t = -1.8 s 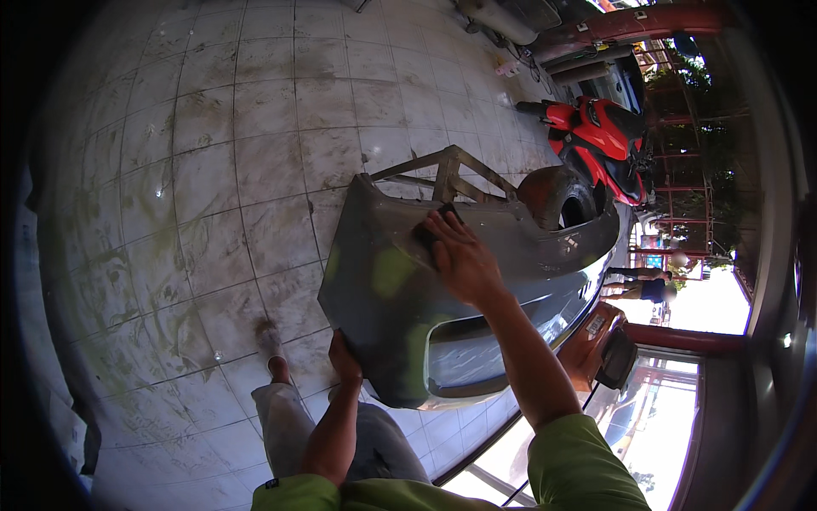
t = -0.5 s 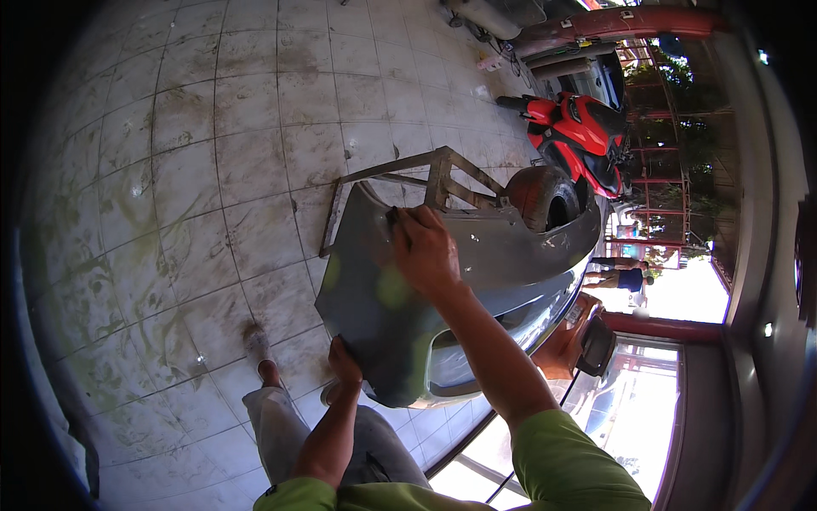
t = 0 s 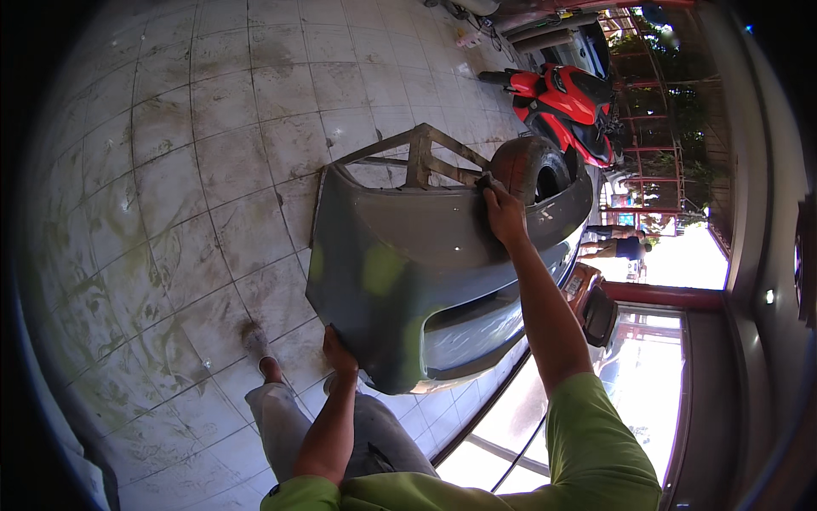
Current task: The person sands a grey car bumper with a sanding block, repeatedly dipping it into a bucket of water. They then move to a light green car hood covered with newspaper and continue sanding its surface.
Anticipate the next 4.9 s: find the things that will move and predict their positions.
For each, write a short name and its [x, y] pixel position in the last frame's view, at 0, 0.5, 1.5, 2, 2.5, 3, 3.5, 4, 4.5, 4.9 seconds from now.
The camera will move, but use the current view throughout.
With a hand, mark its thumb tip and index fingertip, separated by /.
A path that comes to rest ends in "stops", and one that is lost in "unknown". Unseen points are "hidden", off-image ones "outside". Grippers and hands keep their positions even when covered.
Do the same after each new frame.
black folded sandpaper: [489, 185] [539, 262] [429, 379] [457, 348] [467, 351] [497, 356] [513, 335] [435, 384] [404, 397] [468, 382]
left hand: [325, 329]/[338, 321] [320, 332]/[327, 324] [311, 342]/[319, 327] [319, 340]/[325, 325] [335, 339]/[339, 325] unknown
right hand: [480, 196]/[481, 187] [527, 269]/[544, 254] [407, 408]/[414, 378] [434, 368]/[457, 339] [455, 345]/[475, 353] [478, 353]/[501, 351] [514, 333]/[523, 328] [417, 382]/[442, 382] [387, 395]/[412, 401] [458, 373]/[474, 382]

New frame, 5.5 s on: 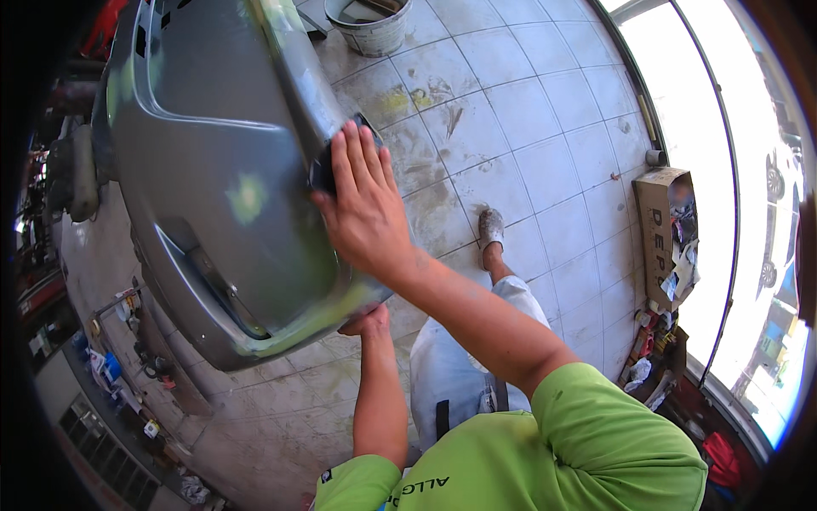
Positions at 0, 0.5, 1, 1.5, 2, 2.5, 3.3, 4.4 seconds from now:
black folded sandpaper: [342, 153] [356, 146] [349, 145] [354, 159] [381, 216] [381, 192] [389, 178] [311, 103]
left hand: [331, 307]/[335, 282] [330, 309]/[335, 286] [330, 310]/[335, 286] [329, 310]/[334, 286] [328, 308]/[333, 282] [346, 313]/[355, 287] [344, 306]/[353, 281] [347, 309]/[347, 278]
right hand: [321, 204]/[345, 136] [345, 190]/[352, 135] [341, 183]/[341, 132] [357, 196]/[355, 150] [362, 238]/[396, 182] [350, 229]/[386, 173] [376, 194]/[379, 175] [294, 145]/[303, 88]

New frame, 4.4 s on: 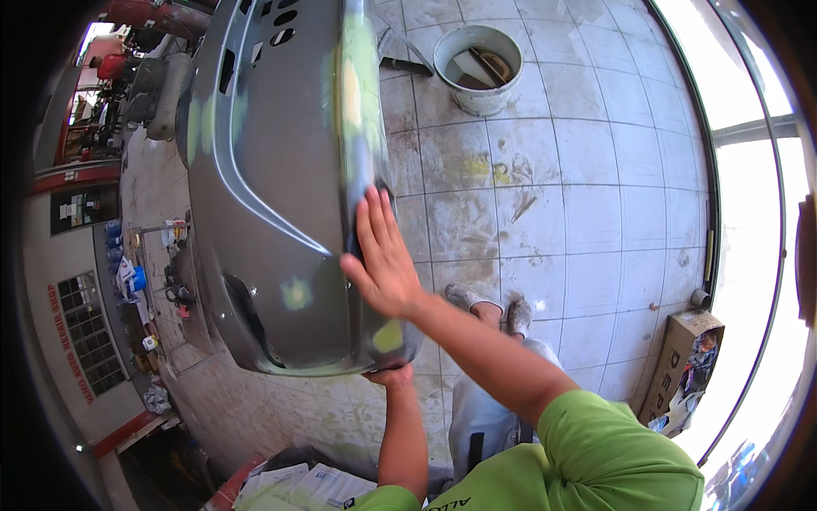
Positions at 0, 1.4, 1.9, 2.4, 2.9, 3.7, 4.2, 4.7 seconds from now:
black folded sandpaper: [366, 220] [478, 120] [467, 85] [300, 77] [218, 221] [366, 341] [338, 326] [213, 284]
left hand: [355, 356]/[366, 330] [327, 390]/[348, 385] [315, 386]/[336, 382] [305, 226]/[290, 273] [264, 309]/[249, 319] [425, 347]/[426, 320] [420, 328]/[412, 298] [391, 325]/[407, 309]
right hand: [342, 259]/[365, 198] [483, 119]/[482, 123] [464, 76]/[456, 85] [288, 69]/[294, 79] [244, 227]/[208, 233] [398, 345]/[383, 339] [368, 331]/[354, 324] [229, 286]/[214, 290]

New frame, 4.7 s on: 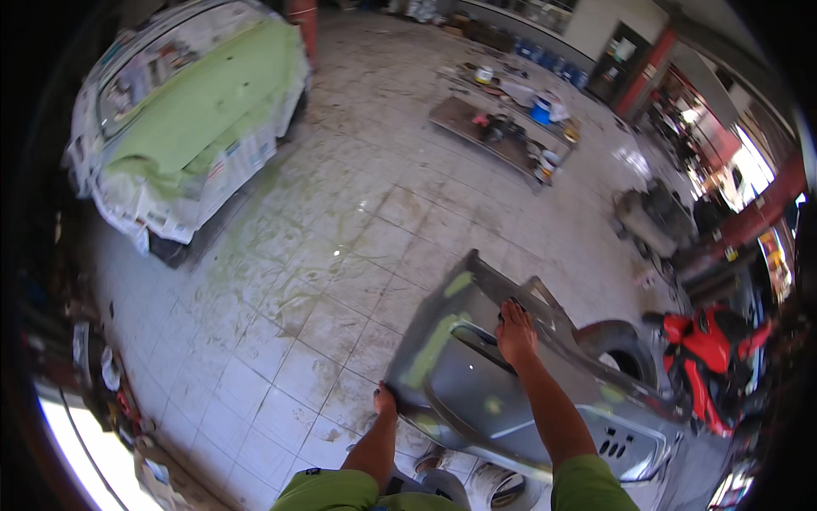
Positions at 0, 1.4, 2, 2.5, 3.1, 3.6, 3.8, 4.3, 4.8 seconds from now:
black folded sandpaper: [511, 310] [553, 483] [570, 472] outside hidden hidden hidden [282, 359] [284, 294]
white plastic bucket: [500, 487] [500, 487] [500, 487] [500, 487] [497, 490] [478, 478] [456, 462] [317, 358] [269, 293]
black sandpaper sheet with tan backing: hidden hidden hidden hidden hidden hidden hidden [306, 338] [256, 285]
pale rectangular sanding block: hidden hidden hidden hidden hidden hidden hidden [321, 342] [267, 292]
left hand: [381, 379]/[382, 388] [583, 407]/[601, 364] [600, 373]/[625, 350] [521, 457]/[534, 455] [299, 477]/[295, 472] [269, 458]/[269, 455] [262, 451]/[261, 449] [278, 402]/[274, 399] [244, 310]/[236, 303]
right hand: [501, 326]/[505, 304] [564, 486]/[559, 479] [576, 476]/[570, 472] [523, 503]/[519, 502] [475, 481]/[480, 488] [455, 468]/[465, 476] [428, 449]/[436, 455] [279, 375]/[280, 358] [290, 296]/[285, 290]

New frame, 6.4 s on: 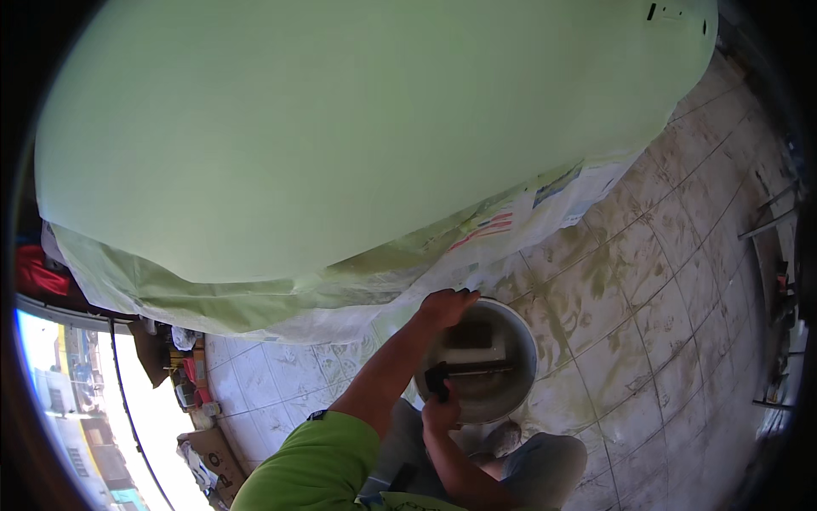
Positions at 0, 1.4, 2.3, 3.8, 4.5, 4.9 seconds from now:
white plastic bucket: [476, 360] [459, 356] stops
black sandpaper sheet with tan backing: [468, 335] [477, 332] [477, 332] [442, 324] [435, 337] [439, 345]
left hand: [461, 310]/[473, 293] [473, 314]/[474, 311] [534, 123]/[669, 72] [441, 319]/[442, 312] [443, 321]/[439, 325] [440, 331]/[428, 329]
right hand: [434, 390]/[447, 376] [465, 351]/[464, 342] [456, 353]/[457, 342] [459, 349]/[455, 340] [465, 351]/[464, 329] [463, 372]/[465, 359]

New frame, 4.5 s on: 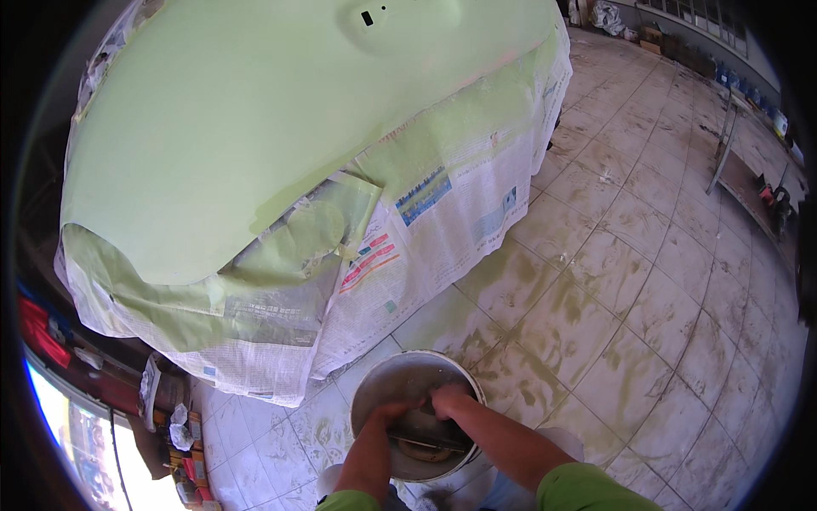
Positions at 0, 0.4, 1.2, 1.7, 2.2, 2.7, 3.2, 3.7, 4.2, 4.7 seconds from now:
black sandpaper sheet with tan backing: [421, 411] [431, 421] [434, 398] [419, 393] [425, 397] [416, 390] [428, 384] [432, 392] [424, 403] [409, 386]
left hand: [427, 395]/[428, 402] [431, 409]/[421, 410] [427, 401]/[423, 393] [411, 398]/[410, 388] [410, 385]/[401, 376] [392, 372]/[390, 365] [388, 377]/[401, 379] [415, 388]/[413, 377] [407, 393]/[408, 382] [394, 375]/[399, 366]
right hand: [448, 416]/[445, 396] [452, 438]/[455, 427] [455, 402]/[456, 397] [437, 388]/[438, 372] [451, 405]/[451, 398] [445, 390]/[448, 380] [444, 366]/[444, 364] [438, 369]/[436, 368] [431, 370]/[433, 370] [461, 428]/[465, 410]

